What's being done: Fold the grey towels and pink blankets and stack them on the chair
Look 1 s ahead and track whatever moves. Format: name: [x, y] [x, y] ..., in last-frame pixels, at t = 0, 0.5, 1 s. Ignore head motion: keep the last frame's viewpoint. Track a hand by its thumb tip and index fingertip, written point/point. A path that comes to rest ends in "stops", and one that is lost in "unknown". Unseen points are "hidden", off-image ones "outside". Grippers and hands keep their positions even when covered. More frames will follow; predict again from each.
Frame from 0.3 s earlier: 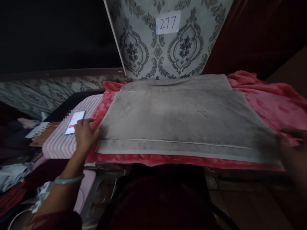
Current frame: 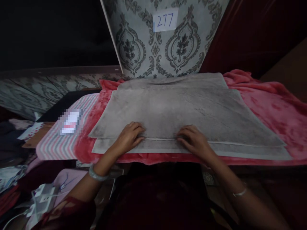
grey towel: [175, 115] [173, 116] [154, 115]
left hand: [143, 137]/[145, 133] [144, 137]/[144, 141] [168, 128]/[173, 126]
right hand: [179, 138]/[178, 138] [176, 138]/[174, 141] [241, 133]/[237, 134]

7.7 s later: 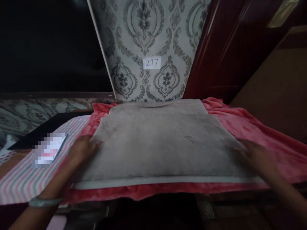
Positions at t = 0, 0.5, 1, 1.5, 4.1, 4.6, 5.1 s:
grey towel: [161, 144] [161, 144] [161, 144] [161, 144] [164, 144] [163, 146] [171, 146]
left hand: [100, 143]/[97, 140] [150, 126]/[149, 119] [120, 121]/[118, 116] [119, 121]/[117, 116] [89, 162]/[87, 162] [90, 160]/[89, 160] [110, 126]/[110, 128]
right hand: [232, 145]/[231, 141] [165, 126]/[163, 119] unknown

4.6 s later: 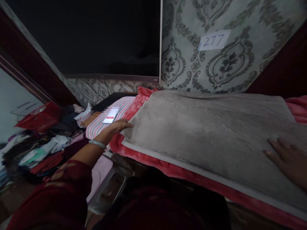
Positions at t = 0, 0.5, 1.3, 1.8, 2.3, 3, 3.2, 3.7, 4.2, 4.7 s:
grey towel: [206, 135] [207, 135] [183, 133] [185, 134] [188, 136] [193, 135] [193, 136] [189, 140] [187, 140] [187, 134]
left hand: [134, 127]/[132, 128] [156, 102]/[154, 105] [206, 106]/[208, 105] [208, 100]/[206, 100] [209, 104]/[209, 101] [201, 129]/[204, 116] [201, 132]/[206, 121] [204, 115]/[208, 110] [224, 106]/[222, 106] [225, 104]/[223, 104]

